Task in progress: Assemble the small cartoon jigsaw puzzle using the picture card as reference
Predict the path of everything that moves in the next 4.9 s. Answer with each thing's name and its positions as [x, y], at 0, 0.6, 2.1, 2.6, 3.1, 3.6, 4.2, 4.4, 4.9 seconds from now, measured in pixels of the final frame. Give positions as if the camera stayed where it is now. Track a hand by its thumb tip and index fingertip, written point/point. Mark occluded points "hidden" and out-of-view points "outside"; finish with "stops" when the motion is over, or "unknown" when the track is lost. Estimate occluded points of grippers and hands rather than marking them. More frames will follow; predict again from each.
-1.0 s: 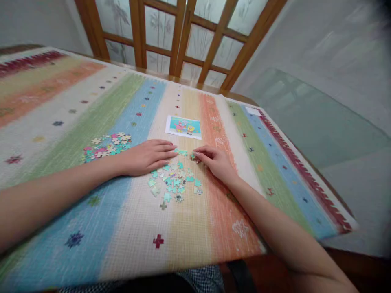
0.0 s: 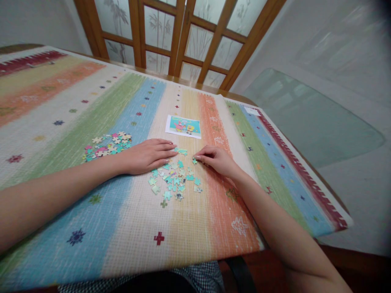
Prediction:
mint green puzzle piece: hidden hidden hidden hidden hidden [174, 160] [187, 151] stops
right hand: [196, 158]/[194, 159] [201, 176]/[199, 176] [164, 204]/[156, 185] [166, 186]/[157, 181] [159, 187]/[156, 182] [175, 164]/[172, 161] [190, 150]/[192, 151] stops

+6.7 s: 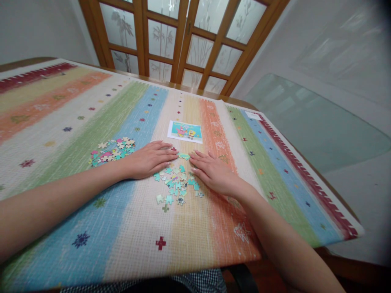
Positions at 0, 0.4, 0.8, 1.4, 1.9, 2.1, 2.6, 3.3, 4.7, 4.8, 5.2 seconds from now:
mint green puzzle piece: [187, 157] [184, 156] [186, 156] [184, 155] [183, 149] stops
left hand: [170, 166]/[179, 159] [170, 164]/[178, 157] [171, 165]/[181, 156] [171, 166]/[182, 159] [169, 157]/[175, 154] [171, 156]/[176, 152] [173, 162]/[180, 155] [174, 164]/[181, 155] [172, 160]/[180, 153] stops
right hand: [192, 170]/[186, 161] [187, 173]/[182, 159] [190, 173]/[185, 160] [184, 175]/[181, 158] [185, 162]/[180, 146] [188, 155]/[183, 146] [187, 152]/[185, 151] [186, 153]/[184, 151] [200, 148]/[192, 142] [200, 148]/[192, 144] [199, 151]/[191, 148]

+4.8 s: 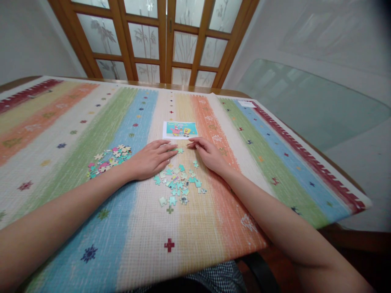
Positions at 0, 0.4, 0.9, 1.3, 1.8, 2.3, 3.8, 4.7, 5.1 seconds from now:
left hand: [170, 162]/[178, 153] [169, 162]/[177, 153] [169, 161]/[177, 153] [168, 160]/[176, 149] [166, 161]/[178, 150] [172, 211]/[184, 180] [167, 180]/[167, 178] stops
right hand: [197, 145]/[188, 142] [196, 148]/[188, 146] [191, 153]/[187, 150] [192, 163]/[190, 164] [197, 162]/[194, 161] [197, 158]/[194, 160] stops

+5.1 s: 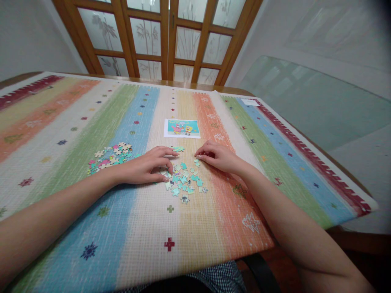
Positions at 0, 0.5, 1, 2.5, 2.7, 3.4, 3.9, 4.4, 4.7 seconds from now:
light turquoise puzzle piece: hidden hidden [173, 174] [190, 151] [191, 148] [184, 150] stops
left hand: [168, 180]/[170, 176] [170, 180]/[172, 177] [172, 178]/[175, 177] [170, 160]/[178, 155] [172, 163]/[178, 152] [175, 166]/[180, 155] stops
right hand: [199, 157]/[196, 158] [198, 157]/[196, 158] [198, 157]/[196, 158] [194, 155]/[190, 155] [195, 148]/[193, 149] [188, 153]/[187, 154] [186, 153]/[183, 149] [189, 149]/[186, 148] [189, 151]/[187, 150]

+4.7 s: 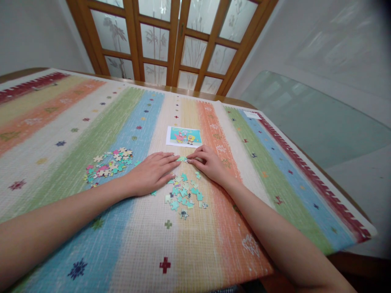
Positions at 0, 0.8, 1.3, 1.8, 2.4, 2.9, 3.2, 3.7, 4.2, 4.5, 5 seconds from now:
turquoise puzzle piece with dark markings: hidden hidden hidden [190, 205] [190, 205] [190, 205] [190, 207] [196, 168] [194, 151] [193, 157] [190, 159]
right hand: [190, 161]/[188, 159] [189, 160]/[187, 159] [189, 160]/[187, 158] [190, 161]/[187, 159] [198, 191]/[196, 192] [194, 208]/[195, 208] [197, 208]/[194, 211] [196, 171]/[192, 168] [194, 152]/[199, 155] [193, 155]/[197, 159] [192, 156]/[196, 161]

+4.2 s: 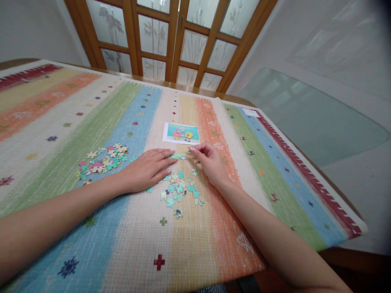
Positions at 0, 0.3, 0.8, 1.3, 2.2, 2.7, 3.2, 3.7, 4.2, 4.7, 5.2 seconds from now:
turquoise puzzle piece with dark markings: [191, 148] [190, 154] [187, 155] stops
left hand: [170, 171]/[177, 162] [171, 172]/[178, 162] [170, 172]/[177, 162] [170, 172]/[177, 162] [170, 172]/[177, 162] [170, 172]/[177, 161] [170, 172]/[177, 162] [169, 170]/[176, 159] [163, 163]/[172, 154] [162, 168]/[174, 163] [163, 172]/[174, 169]
right hand: [191, 148]/[196, 152] [190, 151]/[194, 156] [189, 153]/[193, 158] [188, 153]/[192, 158] [191, 158]/[190, 158] [189, 159]/[190, 158] [189, 158]/[189, 159] [193, 156]/[190, 157] [194, 160]/[191, 163] stops

